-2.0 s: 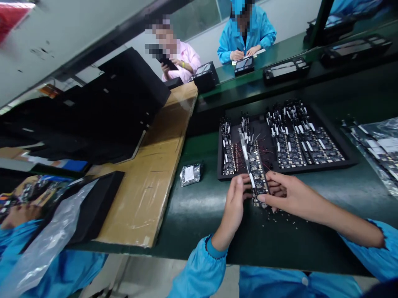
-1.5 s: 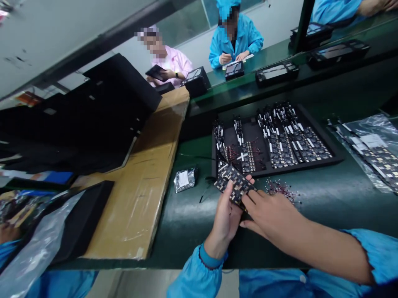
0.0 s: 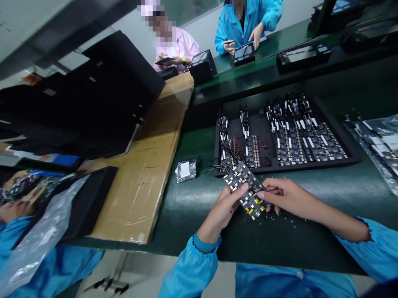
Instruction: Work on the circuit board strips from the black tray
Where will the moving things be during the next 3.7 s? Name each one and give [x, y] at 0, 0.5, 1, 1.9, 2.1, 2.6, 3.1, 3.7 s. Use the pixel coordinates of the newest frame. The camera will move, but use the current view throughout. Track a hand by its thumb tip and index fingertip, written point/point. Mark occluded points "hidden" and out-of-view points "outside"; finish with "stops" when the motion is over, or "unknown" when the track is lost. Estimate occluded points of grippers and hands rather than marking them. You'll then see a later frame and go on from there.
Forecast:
left hand: [245, 187]/[247, 182] [251, 202]/[254, 196] [256, 213]/[255, 208] [254, 212]/[252, 209] [254, 212]/[252, 210] [254, 212]/[252, 208] [255, 214]/[253, 210] [255, 214]/[253, 214]
right hand: [260, 196]/[262, 200] [258, 197]/[260, 202] [256, 203]/[262, 208] [255, 202]/[263, 207] [255, 204]/[263, 207] [256, 207]/[260, 207] [257, 211]/[262, 205] [256, 209]/[263, 204]

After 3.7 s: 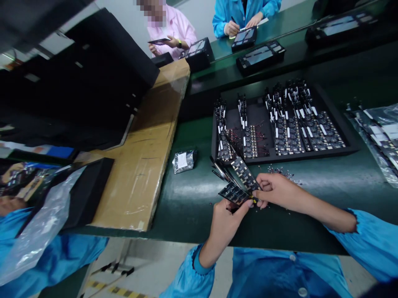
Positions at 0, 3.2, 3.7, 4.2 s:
bunch of circuit board strips with ribbon cables: [240, 180] [270, 242] [261, 240] [258, 202]
right hand: [252, 198]/[259, 193] [263, 224]/[255, 216] [253, 222]/[247, 219] [256, 189]/[253, 189]

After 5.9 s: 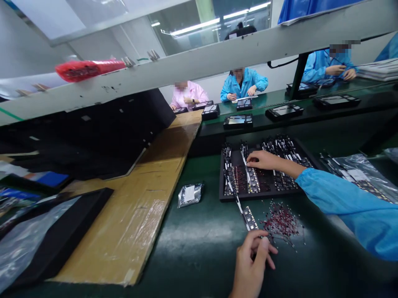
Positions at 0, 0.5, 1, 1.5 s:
single circuit board strip with ribbon cable: [251, 221] [251, 221] [263, 240] [288, 243]
left hand: [265, 241]/[269, 236] [237, 216]/[238, 214] [243, 208]/[241, 208] [253, 206]/[259, 207]
right hand: [248, 164]/[247, 162] [252, 187]/[251, 185] [258, 214]/[254, 207] [273, 215]/[272, 220]

